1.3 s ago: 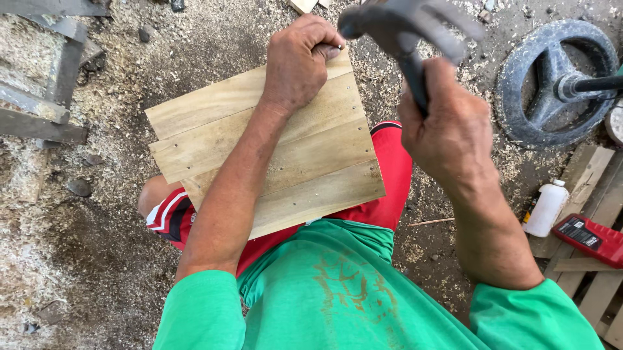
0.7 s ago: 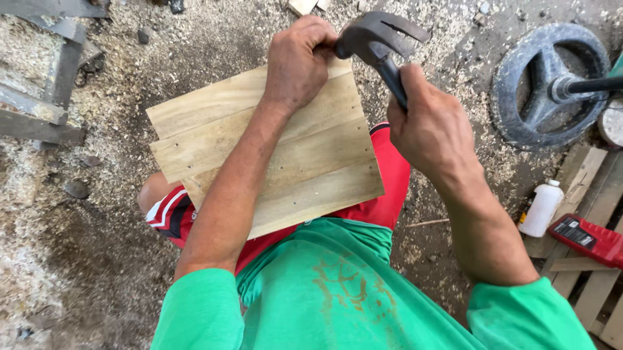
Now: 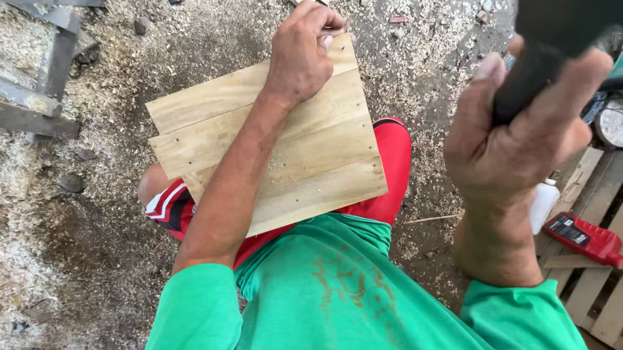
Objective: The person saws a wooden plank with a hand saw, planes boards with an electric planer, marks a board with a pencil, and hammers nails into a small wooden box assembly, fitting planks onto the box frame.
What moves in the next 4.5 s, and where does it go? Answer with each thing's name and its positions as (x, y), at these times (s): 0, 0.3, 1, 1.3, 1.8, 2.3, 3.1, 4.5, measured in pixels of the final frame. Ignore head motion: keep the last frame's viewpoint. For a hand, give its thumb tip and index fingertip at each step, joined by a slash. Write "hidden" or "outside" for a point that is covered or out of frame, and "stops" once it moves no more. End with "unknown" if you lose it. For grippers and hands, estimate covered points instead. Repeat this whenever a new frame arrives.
claw hammer: (545, 49) (391, 44) (383, 50) (402, 51) (423, 57) (427, 64) (402, 55) (389, 59)
left hand: (328, 35)/(338, 26) (325, 32)/(336, 23) (319, 16)/(328, 15) (335, 31)/(341, 27) (343, 55)/(348, 54) (344, 57)/(348, 55) (311, 90)/(244, 51) (307, 91)/(244, 62)
right hand: (447, 84)/(471, 62) (404, 90)/(415, 67) (411, 89)/(417, 53) (410, 98)/(421, 62) (423, 93)/(441, 57) (435, 106)/(454, 58) (413, 96)/(421, 59) (408, 94)/(418, 56)

